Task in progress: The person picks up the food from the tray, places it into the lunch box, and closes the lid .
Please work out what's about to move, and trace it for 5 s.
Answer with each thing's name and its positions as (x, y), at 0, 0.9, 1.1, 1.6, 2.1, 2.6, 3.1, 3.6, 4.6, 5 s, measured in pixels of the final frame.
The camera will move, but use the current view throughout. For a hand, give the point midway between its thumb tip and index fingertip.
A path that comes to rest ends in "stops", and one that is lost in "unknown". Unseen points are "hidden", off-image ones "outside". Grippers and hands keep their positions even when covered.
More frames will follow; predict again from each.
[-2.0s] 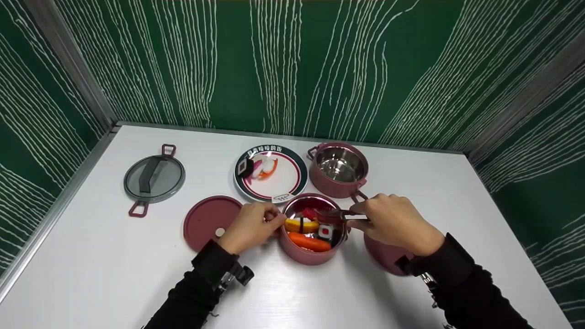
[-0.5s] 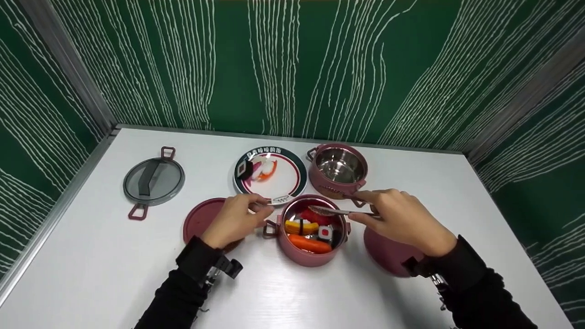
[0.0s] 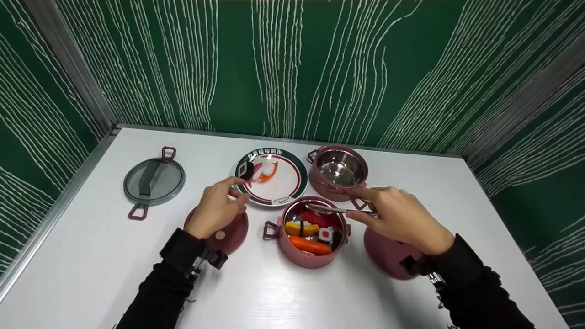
metal tongs: (342, 204) (343, 196) (334, 189) (315, 171) (295, 172) (288, 172) (292, 171) (296, 170) (333, 160) (350, 161)
orange shrimp sushi: (269, 171) (269, 171) (269, 171) (269, 171) (269, 171) (269, 171) (274, 167) (276, 165) (306, 149) (326, 146)
left hand: (258, 187) (248, 169) (249, 169) (248, 174) stops
right hand: (357, 203) (355, 197) (352, 191) (331, 173) (311, 173) (305, 174) (309, 176) (310, 174) (341, 168) (360, 166)

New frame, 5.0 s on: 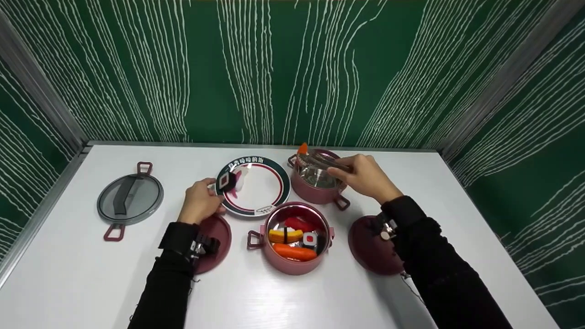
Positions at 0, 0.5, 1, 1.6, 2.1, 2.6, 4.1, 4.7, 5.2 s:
metal tongs: (329, 164) (336, 170) (338, 173) (334, 175) (333, 173) (330, 168) (249, 182) stops
orange shrimp sushi: (303, 151) (311, 161) (315, 168) (308, 176) stops
right hand: (339, 168) (347, 178) (351, 181) (350, 182) (347, 182) (342, 176) (264, 190) stops

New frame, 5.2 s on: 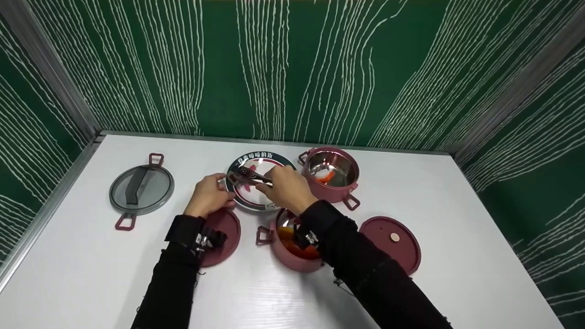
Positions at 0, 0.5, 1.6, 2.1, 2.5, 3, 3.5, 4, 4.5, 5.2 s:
metal tongs: (261, 179) (263, 181) (280, 167) (300, 162) (313, 160) (338, 160) (353, 172) (355, 180) (351, 179) (351, 175)
black maki roll: (238, 176) (239, 176) (254, 164) (272, 156) (284, 153) (309, 150) (327, 167) (330, 179) (328, 180) (333, 182)
right hand: (273, 185) (276, 187) (295, 175) (314, 171) (326, 169) (352, 166) (370, 176) (373, 184) (368, 183) (370, 182)

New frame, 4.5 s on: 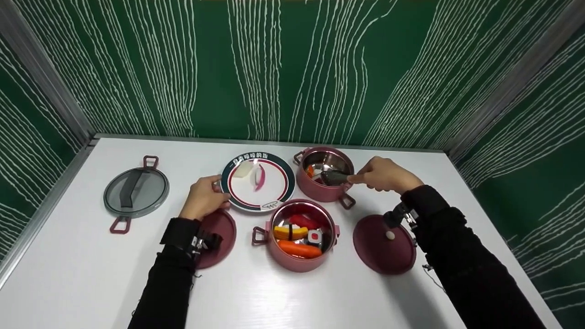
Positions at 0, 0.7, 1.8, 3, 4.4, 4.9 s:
metal tongs: (346, 178) (346, 174) (323, 163) (283, 173) (282, 176) (292, 169)
pink-topped sushi: (258, 176) (258, 176) (258, 176) (258, 176) (257, 171) (267, 162)
right hand: (363, 182) (364, 180) (342, 174) (298, 182) (292, 184) (307, 178)

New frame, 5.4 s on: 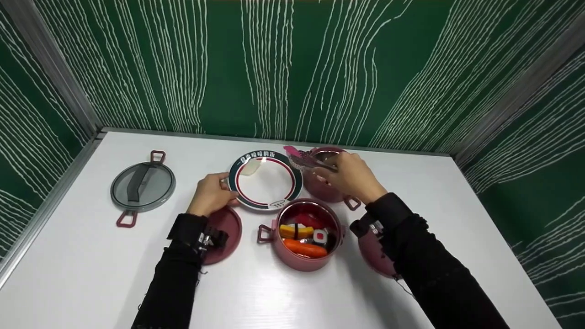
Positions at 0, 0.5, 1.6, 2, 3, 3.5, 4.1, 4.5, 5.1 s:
metal tongs: (317, 163) (344, 163) (355, 174) (356, 169) (289, 165) (266, 167) (265, 169) (267, 171) (274, 170)
pink-topped sushi: (292, 153) (322, 151) (339, 170) stops
white dumpling-like food piece: (250, 167) (250, 167) (250, 167) (250, 167) (250, 167) (250, 167) (250, 167) (250, 167) (262, 166)
right hand: (328, 171) (356, 171) (370, 180) (371, 176) (305, 174) (282, 170) (279, 171) (284, 175) (291, 176)

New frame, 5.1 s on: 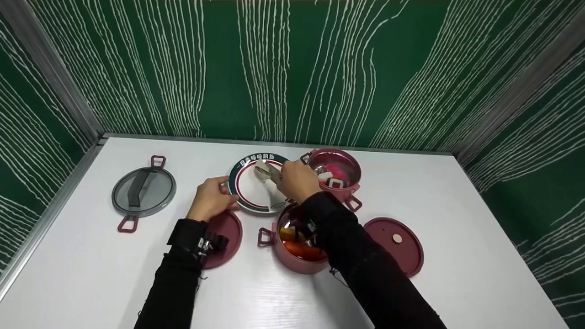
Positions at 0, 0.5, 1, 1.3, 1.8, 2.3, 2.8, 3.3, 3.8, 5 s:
metal tongs: (273, 173) (274, 171) (283, 166) (292, 164) (316, 162) (341, 163) (342, 169) (338, 172) (339, 172) (392, 169)
white dumpling-like food piece: (261, 169) (262, 165) (267, 159) (274, 156) (297, 151) (323, 153) (326, 161) (320, 168) stops
right hand: (291, 179) (292, 179) (300, 175) (309, 173) (330, 170) (355, 173) (356, 176) (357, 177) (356, 179) (406, 174)

